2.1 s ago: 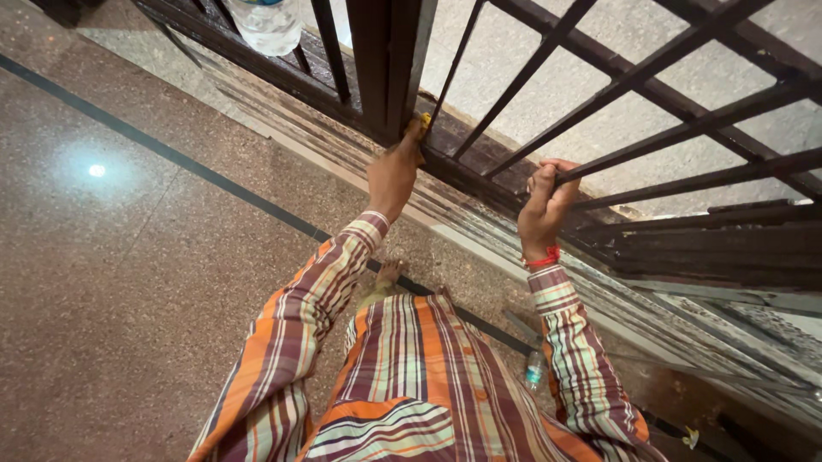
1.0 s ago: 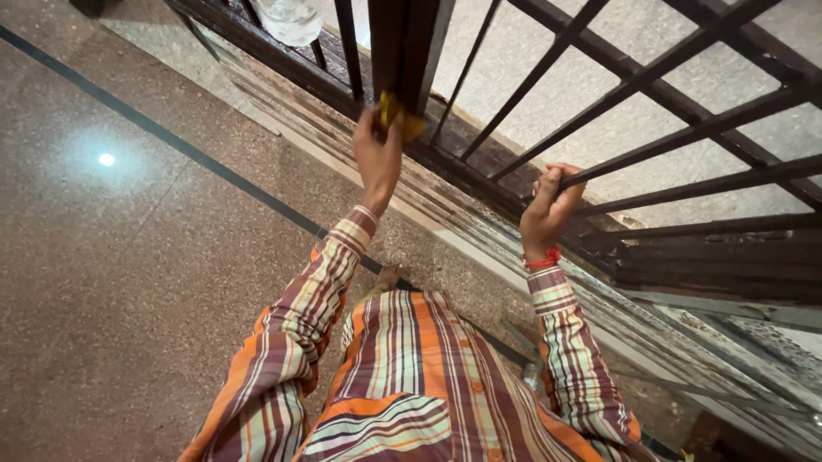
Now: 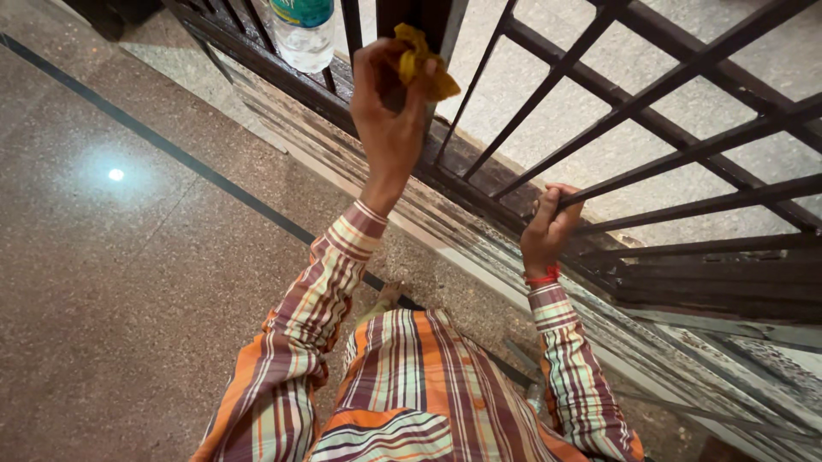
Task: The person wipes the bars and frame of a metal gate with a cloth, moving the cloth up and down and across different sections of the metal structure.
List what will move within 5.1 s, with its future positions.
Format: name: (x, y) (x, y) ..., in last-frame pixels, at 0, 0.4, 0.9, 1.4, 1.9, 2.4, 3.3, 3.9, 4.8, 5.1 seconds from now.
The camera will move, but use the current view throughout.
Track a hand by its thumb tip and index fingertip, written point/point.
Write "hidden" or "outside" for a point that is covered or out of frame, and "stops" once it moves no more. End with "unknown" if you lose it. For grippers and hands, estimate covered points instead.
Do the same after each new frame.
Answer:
yellow cloth: (425, 68) (411, 11) (395, 12) (405, 103) (499, 68) (565, 61) (666, 96) (649, 105) (644, 167) (713, 161)
left hand: (428, 67)/(403, 46) (413, 6)/outside (400, 11)/outside (410, 98)/(398, 85) (510, 92)/(504, 63) (567, 91)/(567, 52) (645, 158)/(674, 114) (606, 168)/(645, 131) (634, 194)/(647, 176) (659, 215)/(701, 176)
right hand: (553, 191)/(551, 189) (553, 191)/(551, 189) (552, 190)/(550, 189) (550, 191)/(547, 191) (550, 193)/(547, 191) (550, 190)/(547, 190) (539, 187)/(544, 179) stops

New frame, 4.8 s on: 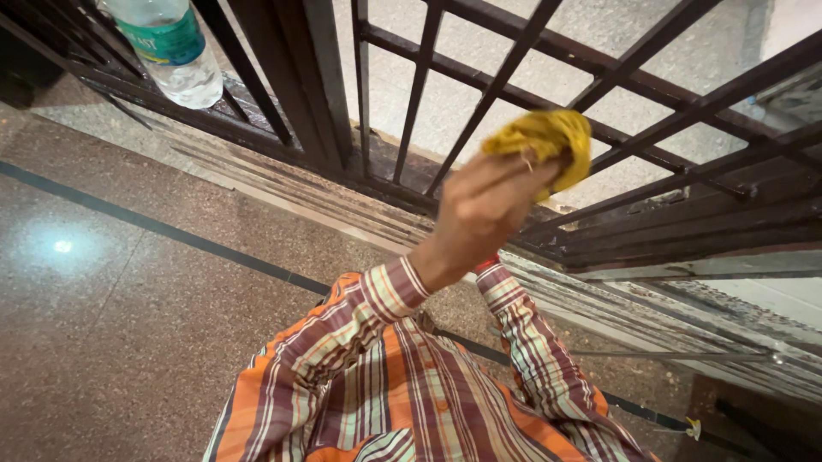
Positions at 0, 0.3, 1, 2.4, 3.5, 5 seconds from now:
yellow cloth: (550, 144) (606, 128) (603, 140) (542, 123) (571, 99) (439, 72)
left hand: (547, 170)/(553, 151) (573, 186)/(598, 144) (565, 189)/(593, 147) (523, 140)/(539, 112) (557, 156)/(585, 111) (461, 103)/(449, 70)

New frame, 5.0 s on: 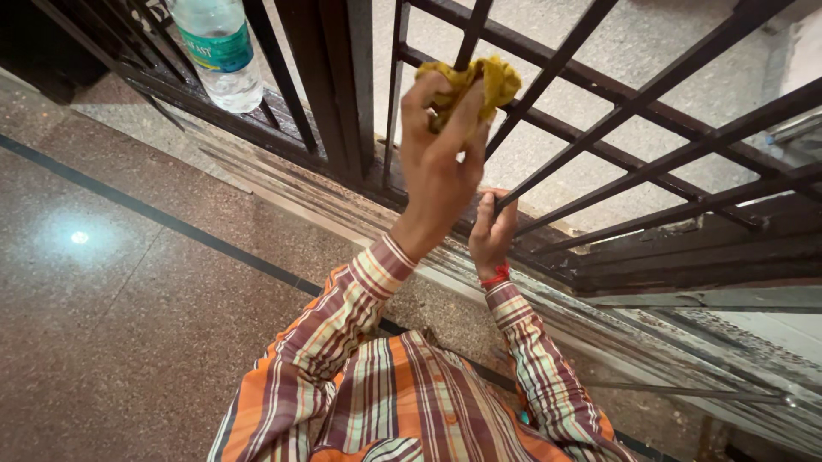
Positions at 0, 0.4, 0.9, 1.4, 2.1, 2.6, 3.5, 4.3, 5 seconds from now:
yellow cloth: (473, 87) (493, 109) (514, 78) (501, 111) (542, 150) (461, 231) (515, 257) (504, 274) (537, 271)
left hand: (491, 118)/(482, 86) (489, 136)/(486, 101) (507, 93)/(501, 53) (491, 134)/(486, 92) (522, 177)/(526, 145) (456, 229)/(455, 224) (477, 169)/(483, 171) (473, 168)/(472, 170) (469, 169)/(471, 171)
right hand: (489, 196)/(487, 194) (491, 194)/(490, 193) (493, 196)/(490, 196) (494, 195)/(494, 192) (470, 200)/(496, 176) (454, 247)/(487, 212) (515, 261)/(527, 249) (512, 276)/(530, 269) (534, 276)/(553, 269)

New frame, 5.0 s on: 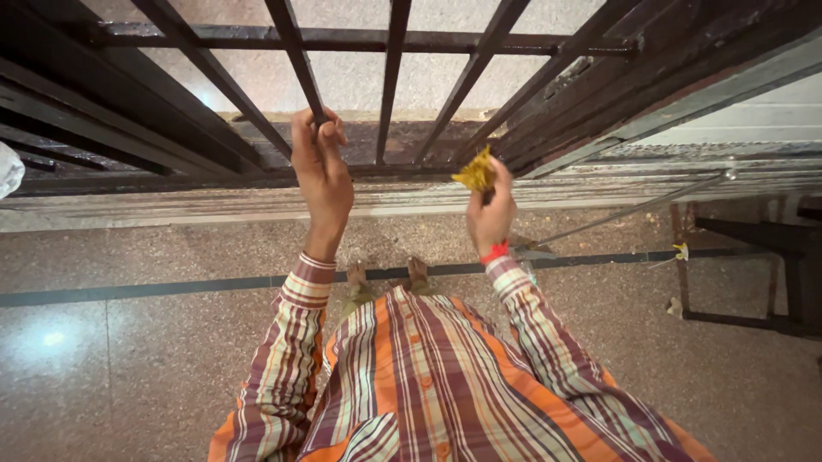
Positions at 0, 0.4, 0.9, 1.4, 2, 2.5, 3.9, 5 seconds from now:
yellow cloth: (477, 173) (494, 167) (493, 169) (485, 146) (494, 167) (496, 166) (458, 182) (530, 122)
left hand: (328, 124)/(335, 123) (329, 121)/(335, 122) (330, 122)/(337, 124) (329, 118)/(334, 121) (337, 119)/(342, 119) (331, 116)/(336, 116) (333, 118)/(341, 120) (310, 116)/(316, 119)
right hand: (476, 180)/(490, 163) (494, 173)/(506, 161) (499, 168)/(509, 154) (487, 169)/(490, 147) (497, 180)/(508, 163) (486, 179)/(486, 175) (449, 178)/(457, 178) (504, 140)/(519, 122)

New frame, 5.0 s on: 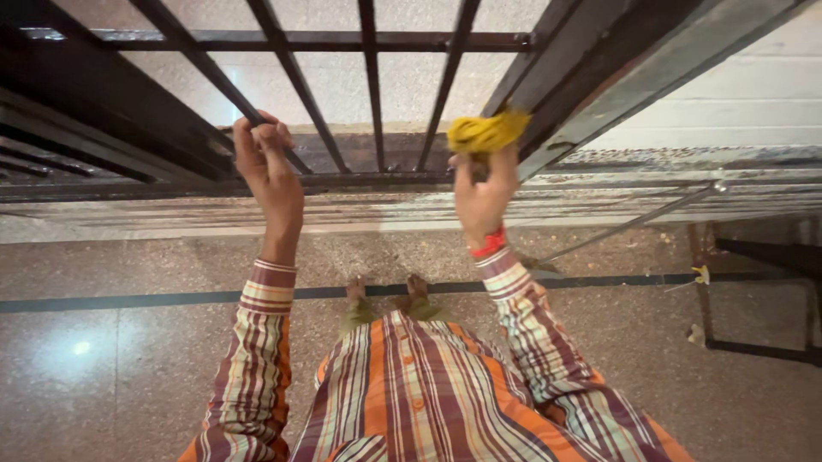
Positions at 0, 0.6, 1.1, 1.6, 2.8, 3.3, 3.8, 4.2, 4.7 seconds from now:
yellow cloth: (487, 132) (603, 76) (515, 150) (633, 76) (502, 150) (452, 161) (468, 154) (451, 148) (448, 147)
left hand: (267, 125)/(275, 128) (263, 122)/(274, 125) (305, 117)/(309, 120) (309, 115)/(316, 116) (315, 119)/(321, 118) stops
right hand: (462, 150)/(476, 133) (582, 101)/(602, 88) (522, 141)/(524, 138) (616, 88)/(646, 68) (477, 155)/(479, 143) (452, 168)/(460, 154) (477, 158)/(480, 151) (463, 171)/(464, 144) (464, 174)/(463, 160)

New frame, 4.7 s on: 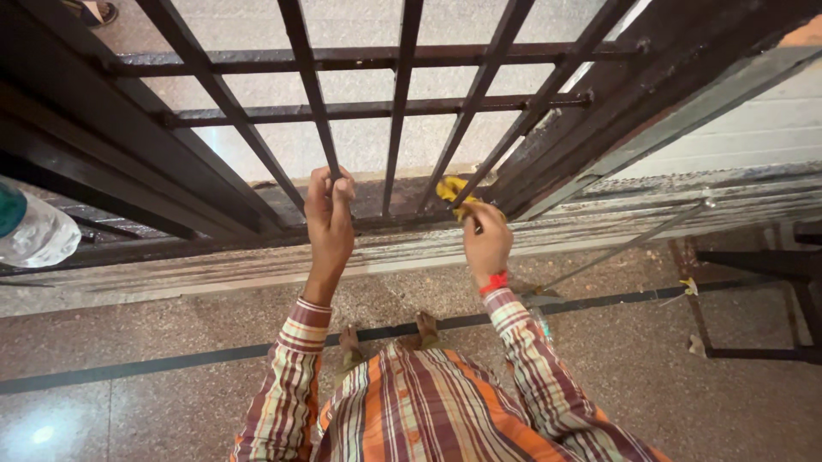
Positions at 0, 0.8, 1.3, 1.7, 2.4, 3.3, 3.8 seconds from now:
yellow cloth: (455, 193) (462, 195) (462, 194) (459, 196) (448, 210) (442, 205) (439, 205)
right hand: (472, 216)/(470, 203) (473, 212)/(471, 196) (469, 221)/(470, 199) (467, 215)/(469, 199) (438, 221)/(435, 204) (437, 220)/(433, 201) (434, 216)/(429, 198)

